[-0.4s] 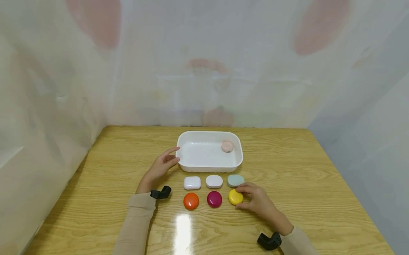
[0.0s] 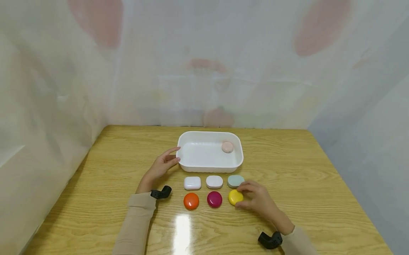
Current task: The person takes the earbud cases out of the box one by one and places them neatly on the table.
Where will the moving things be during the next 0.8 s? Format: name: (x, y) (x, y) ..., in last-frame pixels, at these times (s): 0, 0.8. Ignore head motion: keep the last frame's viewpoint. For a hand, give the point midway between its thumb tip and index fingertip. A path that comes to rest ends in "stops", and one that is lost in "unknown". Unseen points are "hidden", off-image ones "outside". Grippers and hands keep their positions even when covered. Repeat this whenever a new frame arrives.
right hand: (236, 199) (239, 155)

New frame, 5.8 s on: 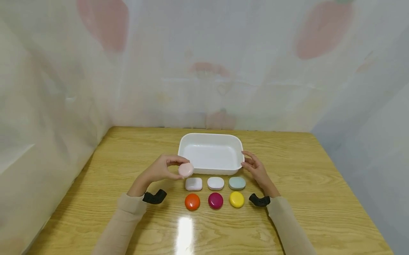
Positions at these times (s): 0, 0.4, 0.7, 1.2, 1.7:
round pale pink earbud case: (186, 170) (177, 184) (176, 189) stops
left hand: (185, 172) (176, 185) (175, 191) stops

